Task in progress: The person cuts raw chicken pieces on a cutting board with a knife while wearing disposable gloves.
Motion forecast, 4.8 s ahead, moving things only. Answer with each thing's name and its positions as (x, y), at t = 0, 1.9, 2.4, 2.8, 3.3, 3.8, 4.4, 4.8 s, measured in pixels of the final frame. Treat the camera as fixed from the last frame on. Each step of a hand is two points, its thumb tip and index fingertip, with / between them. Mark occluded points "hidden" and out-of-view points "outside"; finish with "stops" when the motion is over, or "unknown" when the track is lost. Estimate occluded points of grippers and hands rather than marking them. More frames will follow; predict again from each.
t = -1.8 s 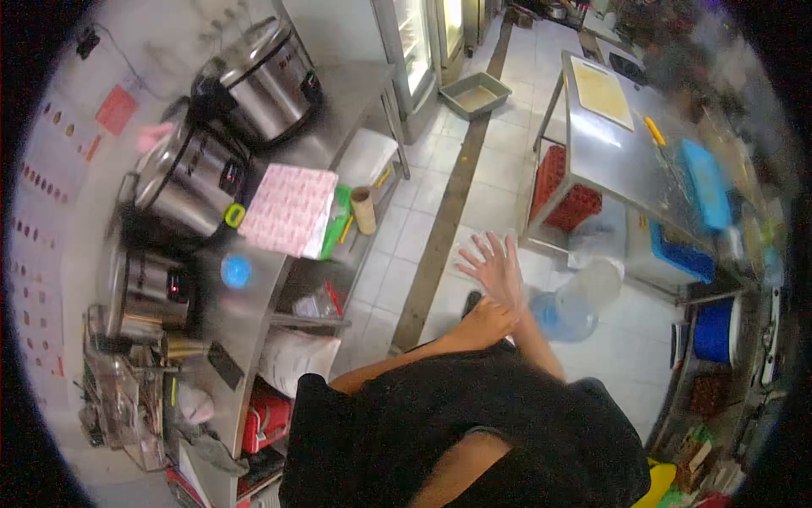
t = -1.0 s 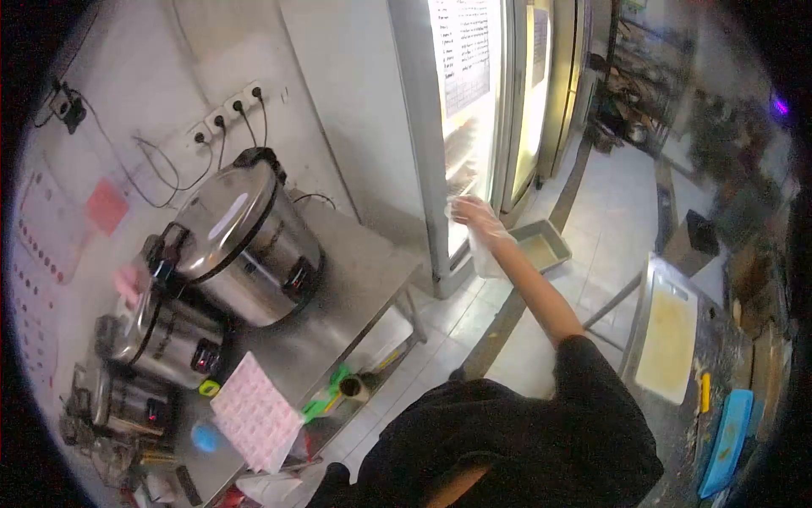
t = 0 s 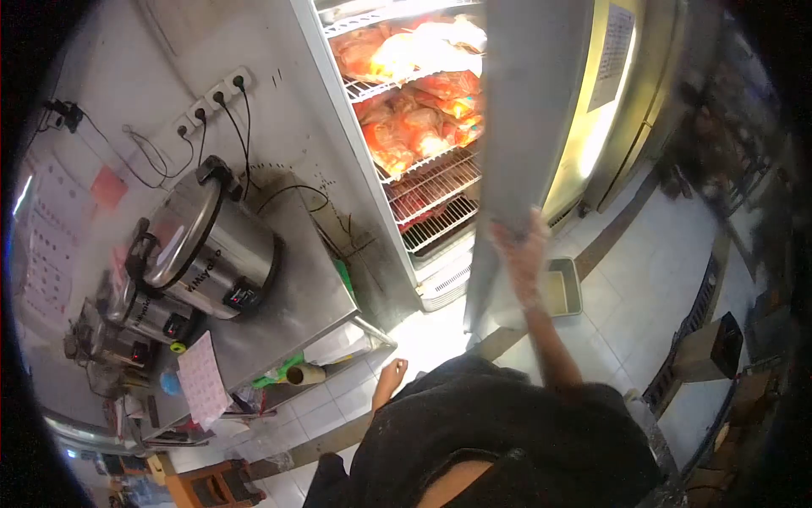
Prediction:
glass refrigerator door: (524, 146) hidden hidden (600, 164) stops
clear plastic bag with orange lettering: hidden hidden hidden hidden (577, 113) (643, 230) (682, 368) (673, 432)
raw chicken piece, oval and lobed: hidden hidden hidden hidden hidden hidden (669, 398) (682, 433)

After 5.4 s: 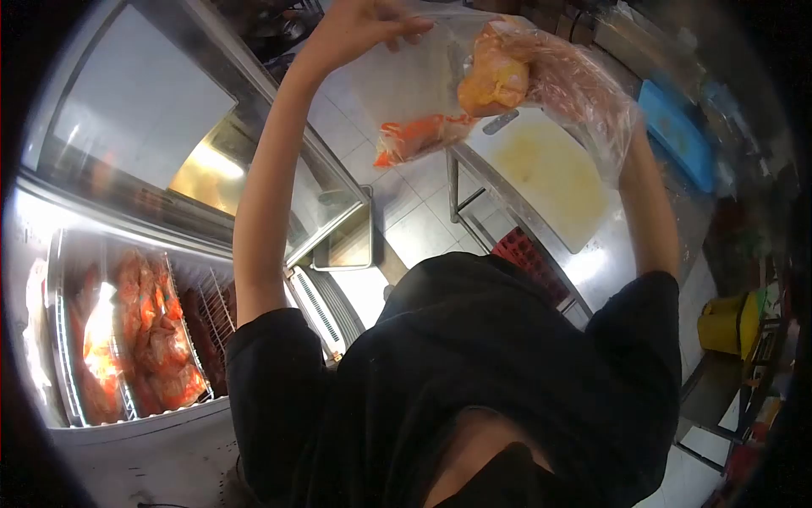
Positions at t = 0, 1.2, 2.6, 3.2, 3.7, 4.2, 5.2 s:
clear plastic bag with orange lettering: (419, 89) (511, 91) (519, 104) (500, 86) (483, 78) (483, 77) (495, 98)
raw chicken piece, oval and lobed: (496, 74) (561, 167) (577, 185) stops
raw chicken piece, reddish: hidden hidden hidden (546, 123) (565, 117) (539, 143) (539, 143)
left hand: (418, 24)/(413, 28) (499, 62)/(498, 62) (506, 79)/(502, 84) (475, 54)/(472, 60) (460, 59)/(456, 65) (459, 62)/(456, 66) (465, 89)/(470, 83)
right hand: (519, 54)/(501, 38) (561, 132)/(554, 127) (486, 123)/(492, 124) (554, 117)/(551, 117) (568, 106)/(570, 105) (548, 148)/(553, 140) (467, 136)/(470, 138)

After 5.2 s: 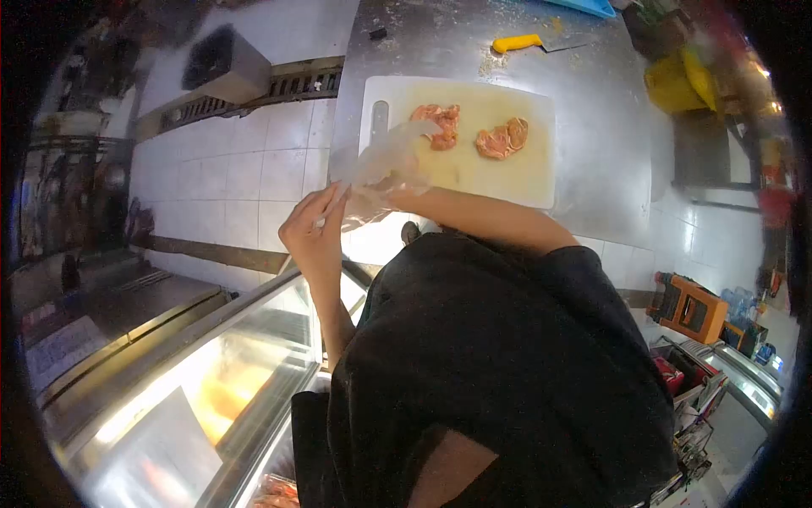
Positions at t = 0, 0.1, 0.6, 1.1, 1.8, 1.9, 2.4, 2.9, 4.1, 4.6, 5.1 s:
clear plastic bag with orange lettering: (381, 175) (380, 177) (401, 173) (409, 167) (419, 153) (425, 152) (399, 155) (401, 147) (410, 143) (413, 154) (404, 169)
raw chicken piece, oval and lobed: (501, 138) (501, 138) (501, 138) (501, 138) (501, 138) (501, 138) (501, 138) (528, 128) (510, 118) stops
raw chicken piece, ragged with yellow fat: hidden hidden hidden hidden (444, 146) (476, 146) (504, 158) (509, 160) (522, 169) (514, 170) (514, 170)
left hand: (341, 200)/(337, 184) (343, 195)/(338, 180) (359, 182)/(351, 172) (369, 164)/(365, 153) (385, 139)/(380, 133) (384, 140)/(380, 134) (353, 141)/(350, 144) (352, 139)/(351, 142) (358, 134)/(352, 134) (362, 159)/(363, 146) (369, 175)/(370, 153)
right hand: (369, 197)/(371, 188) (373, 197)/(374, 188) (388, 193)/(387, 185) (399, 179)/(397, 172) (457, 155)/(458, 139) (492, 139)/(492, 121) (524, 154)/(526, 145) (519, 137)/(520, 125) (491, 166)/(492, 153) (426, 143)/(423, 135) (376, 179)/(371, 170)

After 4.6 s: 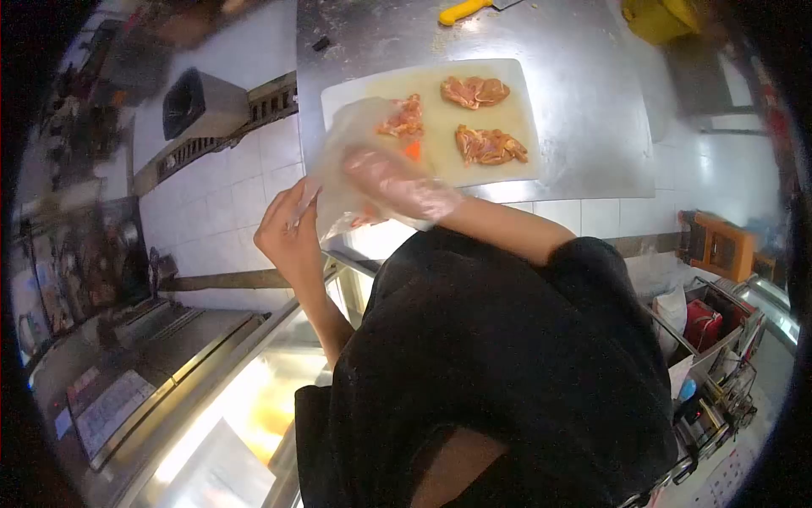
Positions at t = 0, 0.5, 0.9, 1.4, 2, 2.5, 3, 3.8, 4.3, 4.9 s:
clear plastic bag with orange lettering: (358, 171) (355, 187) (362, 193) (328, 188) (324, 192) (328, 193) (326, 189) (342, 212) (360, 176) (318, 181)
raw chicken piece, small and yellowish: hidden hidden hidden (361, 172) (441, 129) (439, 132) (437, 134) stops
raw chicken piece, smooth and pink: hidden hidden hidden hidden hidden hidden hidden hidden (385, 123) (441, 106)
left hand: (310, 192)/(307, 179) (323, 203)/(318, 182) (332, 200)/(330, 185) (293, 197)/(288, 189) (280, 203)/(278, 197) (283, 203)/(281, 197) (288, 209)/(285, 200) (317, 220)/(309, 206) (310, 183)/(304, 177) (260, 191)/(261, 188)
right hand: (377, 151)/(370, 144) (349, 192)/(344, 184) (367, 208)/(357, 196) (370, 171)/(358, 148) (441, 141)/(433, 119) (426, 166)/(412, 144) (365, 175)/(360, 169) (368, 226)/(357, 208) (378, 148)/(368, 130) (452, 73)/(438, 86)

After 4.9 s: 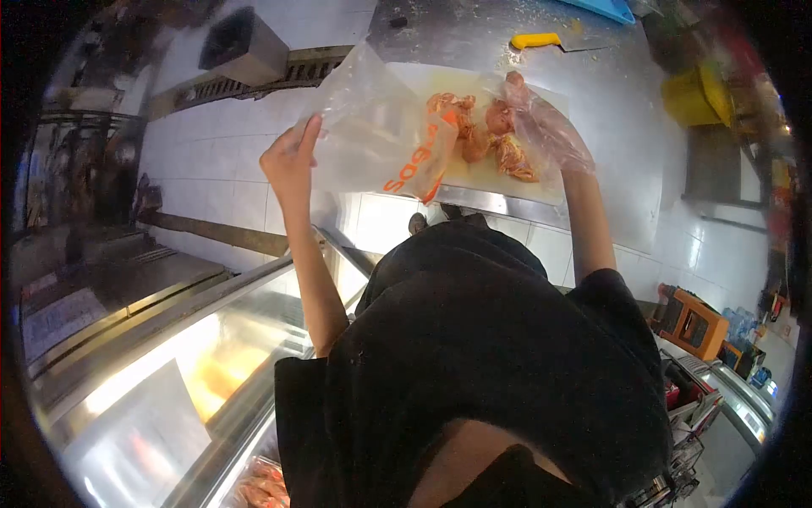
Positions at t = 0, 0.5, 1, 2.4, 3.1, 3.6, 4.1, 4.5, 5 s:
clear plastic bag with orange lettering: (378, 133) (352, 145) (347, 154) (345, 166) (364, 157) (406, 157) (400, 166) (389, 154) (388, 161)
raw chicken piece, smooth and pink: (502, 112) (472, 95) (474, 92) (465, 80) stops
left hand: (319, 120)/(317, 120) (297, 153)/(296, 151) (291, 171)/(289, 167) (297, 186)/(295, 180) (321, 162)/(317, 146) (372, 184)/(377, 166) (369, 189)/(369, 169) (356, 172)/(355, 155) (350, 174)/(345, 157)
right hand: (526, 87)/(506, 94) (461, 134)/(464, 110) (489, 94)/(488, 92) (453, 107)/(450, 93) (419, 154)/(411, 148) (359, 172)/(359, 166) (360, 174)/(359, 168) (373, 189)/(372, 181) (357, 186)/(354, 176)

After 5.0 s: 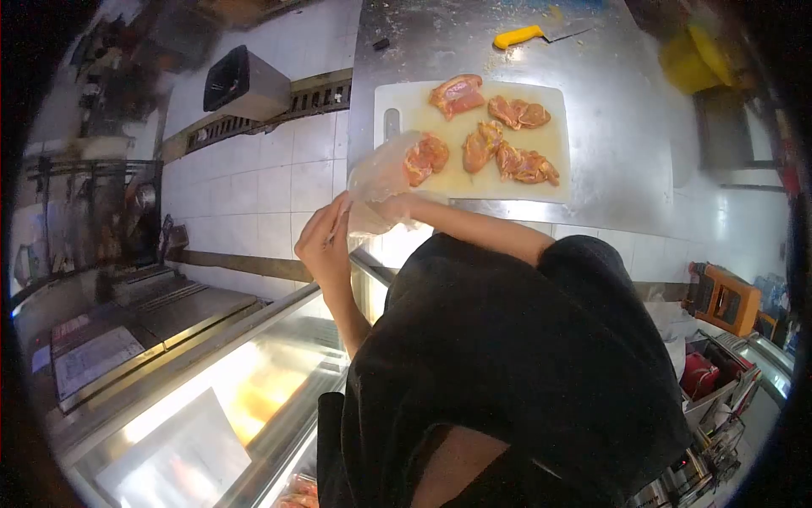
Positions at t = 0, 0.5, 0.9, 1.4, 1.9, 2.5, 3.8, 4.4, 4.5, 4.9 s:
clear plastic bag with orange lettering: (381, 188) (339, 183) (334, 187) (387, 139) (402, 137) (358, 186) (341, 191) (334, 196) stops
raw chicken piece, tapered: hidden (431, 123) (447, 125) stops
left hand: (348, 206)/(340, 191) (294, 196)/(287, 192) (285, 208)/(271, 201) (457, 169)/(434, 158) (439, 179)/(426, 160) (323, 188)/(307, 177) (298, 199)/(270, 189) (289, 209)/(249, 211) (287, 211)/(250, 212) (282, 214)/(251, 210)
right hand: (363, 211)/(360, 202) (433, 152)/(440, 129) (484, 108)/(476, 74) (422, 89)/(426, 72) (523, 50)/(508, 39) (528, 166)/(529, 153) (526, 108)/(525, 101) (521, 101)/(517, 106) (531, 97)/(522, 104) (552, 108)/(523, 118)

